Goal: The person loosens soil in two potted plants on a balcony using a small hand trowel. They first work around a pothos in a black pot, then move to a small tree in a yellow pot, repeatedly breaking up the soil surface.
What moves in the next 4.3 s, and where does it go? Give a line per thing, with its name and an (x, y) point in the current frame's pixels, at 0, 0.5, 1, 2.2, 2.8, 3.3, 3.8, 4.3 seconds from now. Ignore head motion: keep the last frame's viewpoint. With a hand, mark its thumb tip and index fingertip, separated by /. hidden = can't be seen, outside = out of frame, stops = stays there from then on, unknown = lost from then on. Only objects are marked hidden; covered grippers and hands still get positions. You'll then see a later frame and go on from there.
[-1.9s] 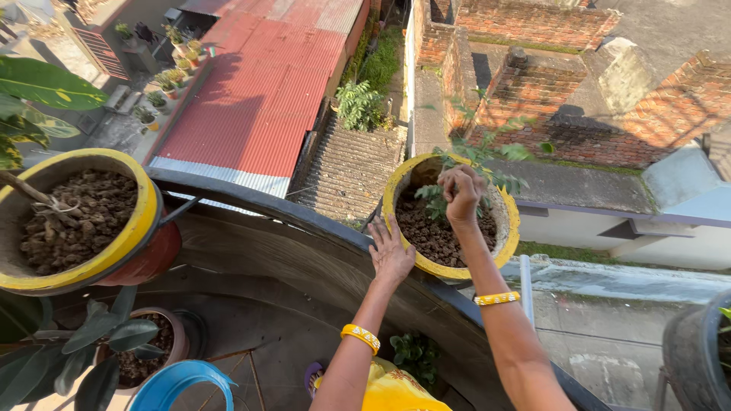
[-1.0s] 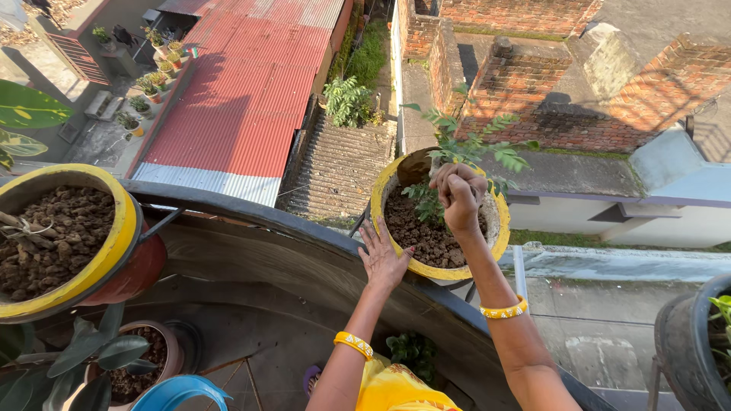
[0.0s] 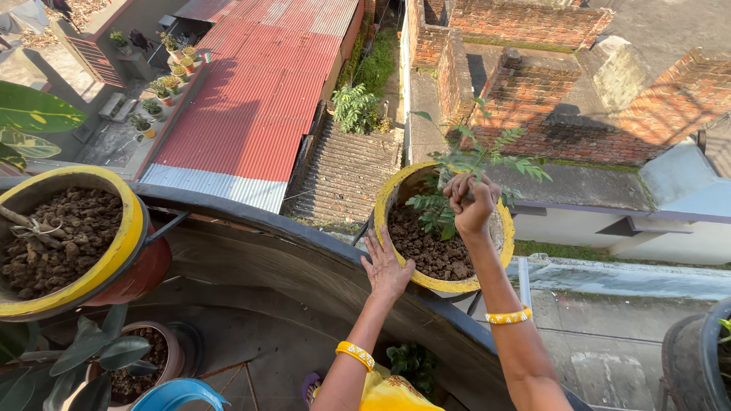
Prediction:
small metal hand trowel: (455, 190) (449, 187) (434, 187) (420, 193) (403, 194) (428, 188) (409, 193) (412, 197)
left hand: (411, 263)/(380, 226) (412, 261)/(379, 225) (412, 265)/(380, 228) (411, 267)/(381, 231) (416, 267)/(394, 237) (412, 266)/(381, 229) stops
right hand: (470, 183)/(461, 196) (467, 182)/(458, 195) (455, 183)/(449, 196) (398, 224)/(407, 225) (379, 238)/(387, 234) (399, 212)/(406, 216) (392, 231)/(399, 230) (403, 232)/(410, 231)

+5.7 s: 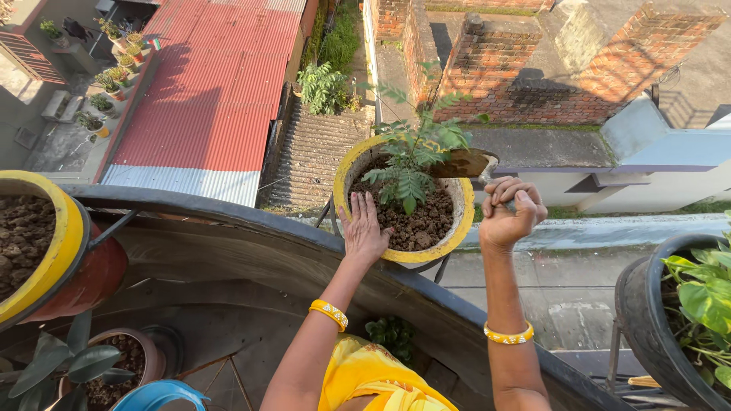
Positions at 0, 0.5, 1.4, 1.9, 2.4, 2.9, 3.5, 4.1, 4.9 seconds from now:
small metal hand trowel: (476, 169) (470, 174) (445, 183) (442, 179) (453, 176) (468, 169) (458, 162) (448, 176) (452, 190)
left hand: (391, 230)/(364, 194) (389, 235)/(368, 198) (388, 233)/(372, 200) (388, 233)/(371, 200) (387, 232)/(370, 200) (388, 231)/(372, 199) (387, 234)/(372, 201) (386, 232)/(370, 200) (387, 272)/(376, 233)
right hand: (521, 195)/(509, 201) (502, 191)/(492, 196) (450, 187)/(442, 193) (457, 191)/(447, 194) (463, 194)/(455, 197) (510, 191)/(501, 192) (484, 183)/(476, 187) (469, 182)/(463, 184) (469, 206)/(460, 211)

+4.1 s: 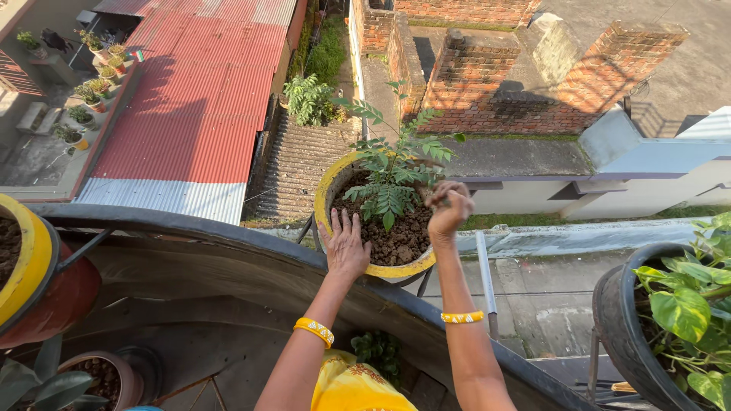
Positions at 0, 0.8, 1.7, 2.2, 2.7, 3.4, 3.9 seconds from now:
small metal hand trowel: (428, 187) (432, 202) (406, 248) (398, 263) (378, 242) (368, 196) (369, 190)
left hand: (370, 243)/(353, 212) (372, 284)/(359, 245) (357, 286)/(362, 245) stops
right hand: (449, 193)/(443, 196) (450, 218)/(441, 222) (426, 270)/(413, 277) (440, 270)/(429, 276) (407, 258)/(399, 264) (389, 200)/(380, 212) (386, 192)/(377, 204)

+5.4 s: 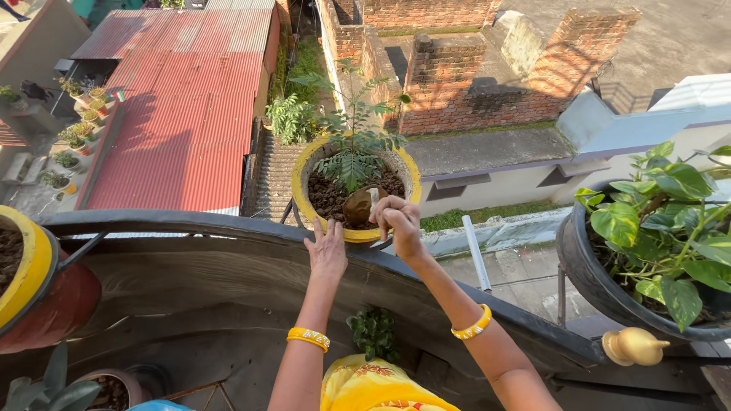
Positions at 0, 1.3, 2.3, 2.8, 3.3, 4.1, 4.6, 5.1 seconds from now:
small metal hand trowel: (369, 204) (388, 197) (394, 190) (398, 190) (404, 177) (392, 179) (387, 167) (395, 163)
right hand: (387, 211)/(381, 221) (421, 193)/(412, 207) (429, 191)/(421, 202) (434, 196)/(425, 205) (443, 187)/(435, 197) (410, 171)/(405, 184) (403, 155)/(397, 168) (418, 154)/(412, 161)

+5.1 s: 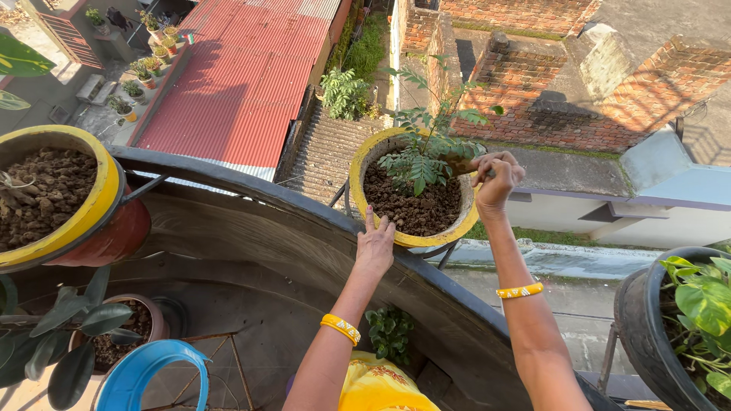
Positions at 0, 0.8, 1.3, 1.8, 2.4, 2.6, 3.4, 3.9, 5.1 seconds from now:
small metal hand trowel: (468, 169) (466, 184) (468, 192) (462, 200) (429, 203) (423, 198) (402, 179) (415, 212) (399, 232)
left hand: (381, 247)/(389, 222) (382, 246)/(390, 224) (381, 246)/(389, 224) (380, 249)/(390, 228) (385, 249)/(395, 220) (391, 251)/(393, 215) (398, 247)/(383, 221) (393, 235)/(414, 236) (409, 272)/(403, 257)
right hand: (497, 165)/(487, 172) (480, 200)/(468, 203) (493, 220)/(480, 226) (490, 228)/(476, 236) (458, 226)/(447, 234) (450, 222)/(442, 231) (418, 206)/(413, 216) (423, 252)/(422, 256) (425, 229)/(429, 222)

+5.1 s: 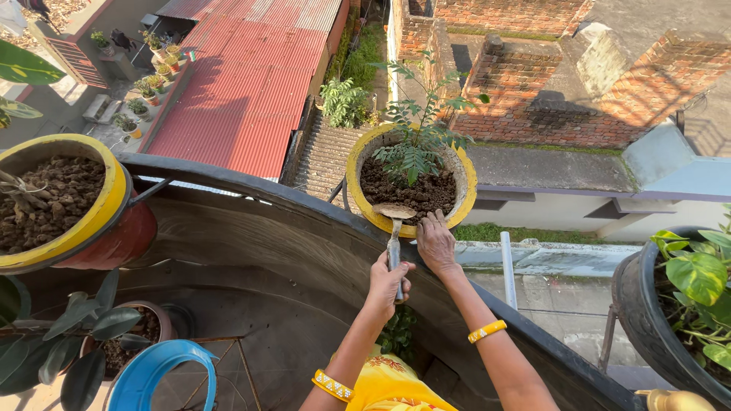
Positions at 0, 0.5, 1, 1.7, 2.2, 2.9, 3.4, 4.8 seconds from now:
small metal hand trowel: (395, 226) (376, 212) (373, 204) (371, 221) (380, 216) (383, 214) (391, 215) (371, 184)
left hand: (406, 264)/(400, 250) (365, 258)/(362, 230) (350, 238)/(349, 215) (350, 253)/(354, 235) (352, 257)/(356, 238) (351, 247)/(355, 221) (358, 244)/(359, 221) (337, 200)/(344, 191)
right hand: (420, 223)/(424, 217) (403, 234)/(423, 217) (404, 235)/(425, 218) (402, 234)/(423, 219) (403, 233)/(424, 218) (398, 235)/(420, 222) stops

